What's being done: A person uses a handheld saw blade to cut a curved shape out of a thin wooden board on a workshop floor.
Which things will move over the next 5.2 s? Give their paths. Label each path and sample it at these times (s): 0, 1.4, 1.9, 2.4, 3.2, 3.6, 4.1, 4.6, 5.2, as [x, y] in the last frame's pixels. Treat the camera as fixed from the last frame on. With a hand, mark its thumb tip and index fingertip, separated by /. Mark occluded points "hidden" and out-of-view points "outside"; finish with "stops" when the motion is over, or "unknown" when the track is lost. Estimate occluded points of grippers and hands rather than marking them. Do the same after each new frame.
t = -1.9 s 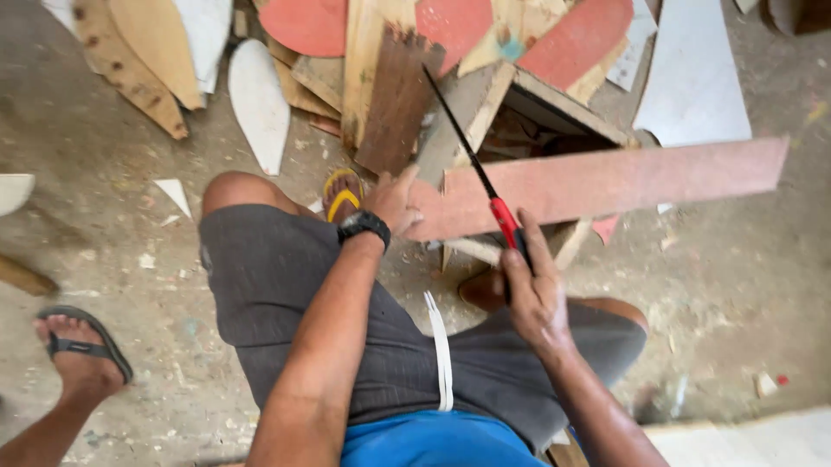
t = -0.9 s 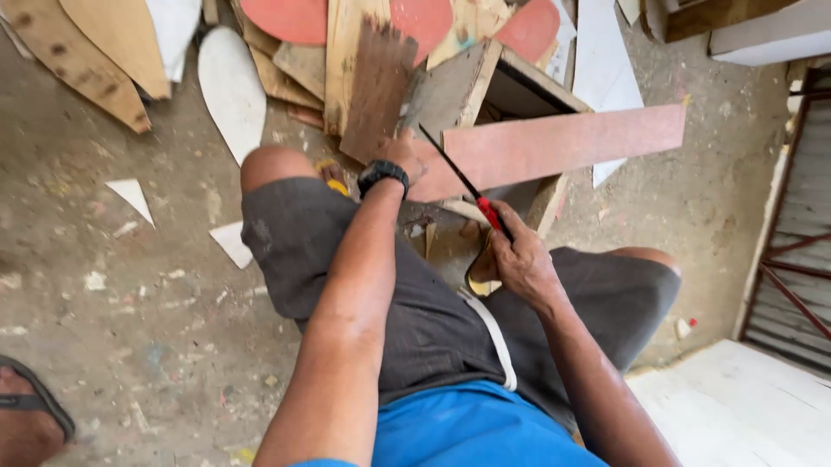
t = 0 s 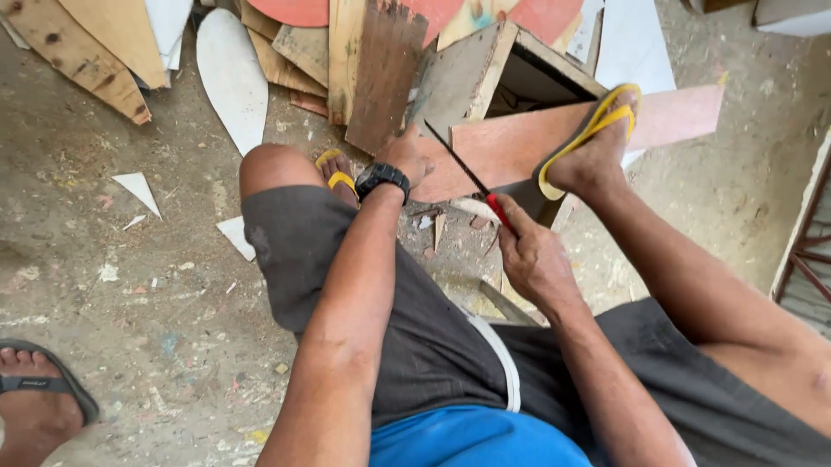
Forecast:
red-handled hand saw: [484, 191] [491, 182] [495, 191] [493, 177] [489, 184] [485, 184] [468, 163] [474, 172] [466, 164]
long pinkish plywood board: [552, 140] [566, 125] [564, 123] [563, 124] [562, 122] [562, 123] [563, 120] stops
left hand: [432, 156]/[416, 130] [432, 139]/[418, 145] [433, 138]/[419, 144] [427, 131]/[417, 141] [435, 140]/[420, 145] [428, 144]/[421, 148] [429, 144]/[421, 150] [430, 145]/[423, 149] [437, 142]/[425, 149]
right hand: [501, 226]/[494, 192] [513, 223]/[501, 187] [518, 231]/[507, 196] [517, 220]/[504, 185] [510, 225]/[500, 190] [505, 236]/[496, 191] [484, 205]/[474, 167] [495, 219]/[485, 180] [487, 207]/[477, 173]

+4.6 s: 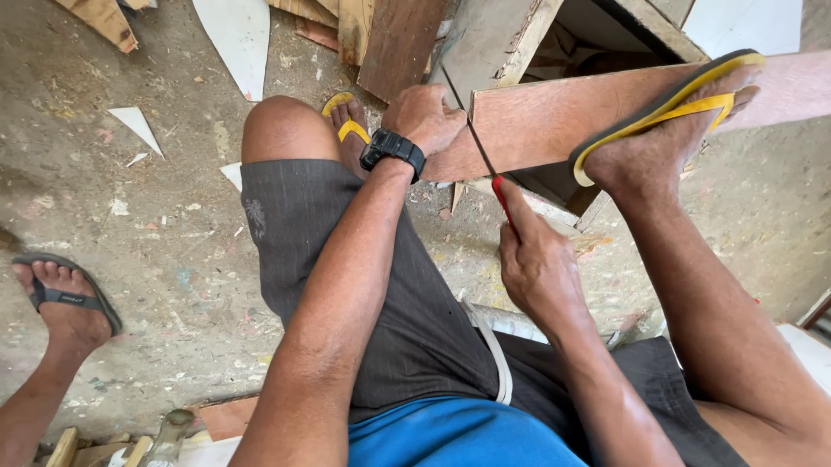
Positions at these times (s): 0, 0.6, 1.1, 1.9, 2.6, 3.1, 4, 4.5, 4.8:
red-handled hand saw: [492, 171] [483, 159] [482, 149] [481, 151] [477, 149] [475, 152] [480, 156] [498, 182] [489, 169]
right hand: [507, 232]/[503, 182] [500, 216]/[495, 171] [493, 205]/[488, 159] [497, 205]/[491, 158] [494, 208]/[488, 162] [487, 205]/[483, 158] [495, 209]/[489, 161] [515, 242]/[504, 191] [503, 227]/[495, 178]

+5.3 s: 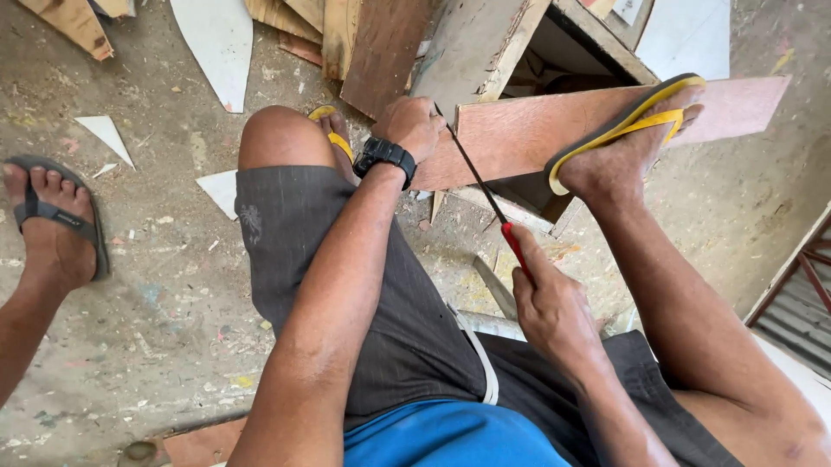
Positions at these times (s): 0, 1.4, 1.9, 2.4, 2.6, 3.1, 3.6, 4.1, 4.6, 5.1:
red-handled hand saw: [501, 217] [461, 155] [494, 204] [462, 151] [462, 154] [462, 152] [462, 152] [467, 156] [466, 159] [460, 145]
long pinkish plywood board: [588, 119] [585, 124] [587, 123] [588, 122] [587, 125] [587, 124] [589, 124] [609, 129] [626, 137] [622, 135]
left hand: [442, 123]/[433, 128] [443, 125]/[436, 131] [443, 124]/[434, 128] [446, 125]/[435, 131] [445, 125]/[435, 132] [444, 124]/[435, 130] [439, 120]/[427, 125] [415, 140]/[416, 105] [418, 156]/[411, 104] [425, 152]/[414, 102]
right hand: [518, 271]/[509, 223] [476, 199]/[469, 157] [507, 256]/[499, 210] [479, 198]/[470, 157] [473, 198]/[465, 156] [475, 197]/[468, 155] [478, 204]/[469, 163] [477, 200]/[473, 156] [475, 199]/[465, 163] [472, 189]/[468, 148]

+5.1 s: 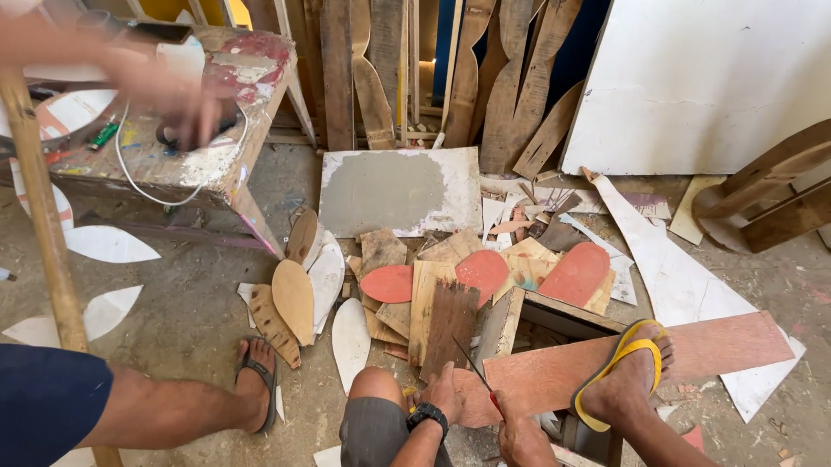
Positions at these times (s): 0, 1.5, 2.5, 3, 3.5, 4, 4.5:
left hand: [462, 394]/[452, 363] [453, 411]/[454, 359] [468, 406]/[452, 371] [464, 413]/[434, 372] [466, 406]/[446, 375] [464, 389]/[438, 370] [461, 379]/[437, 367]

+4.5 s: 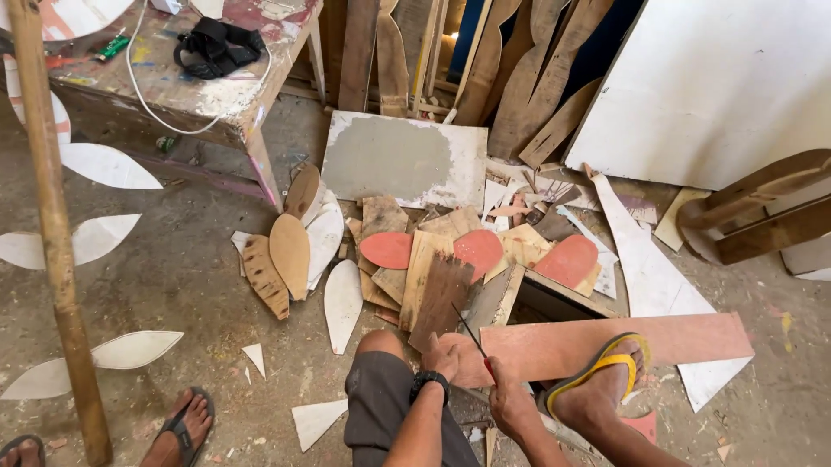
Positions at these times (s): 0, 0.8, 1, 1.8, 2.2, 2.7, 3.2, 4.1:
left hand: [454, 341]/[431, 329] [452, 336]/[446, 346] stops

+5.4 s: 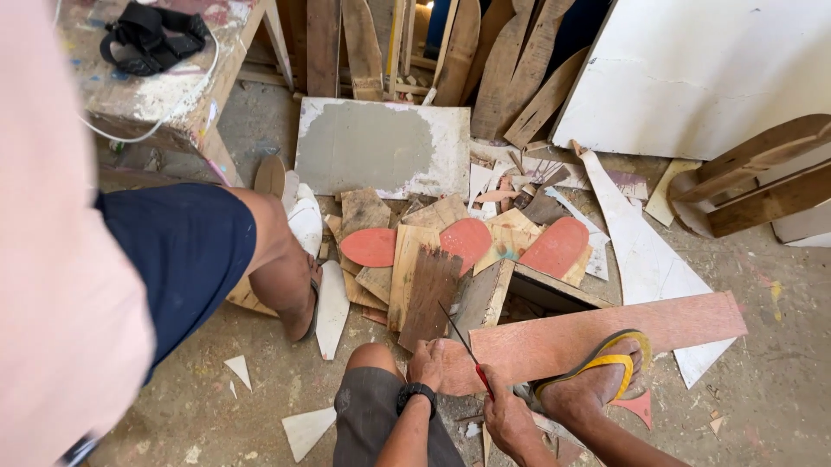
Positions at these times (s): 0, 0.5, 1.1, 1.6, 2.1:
left hand: [440, 340]/[434, 346] [439, 351]/[414, 336] [437, 353]/[413, 335] [451, 371]/[418, 337] [458, 378]/[425, 331]

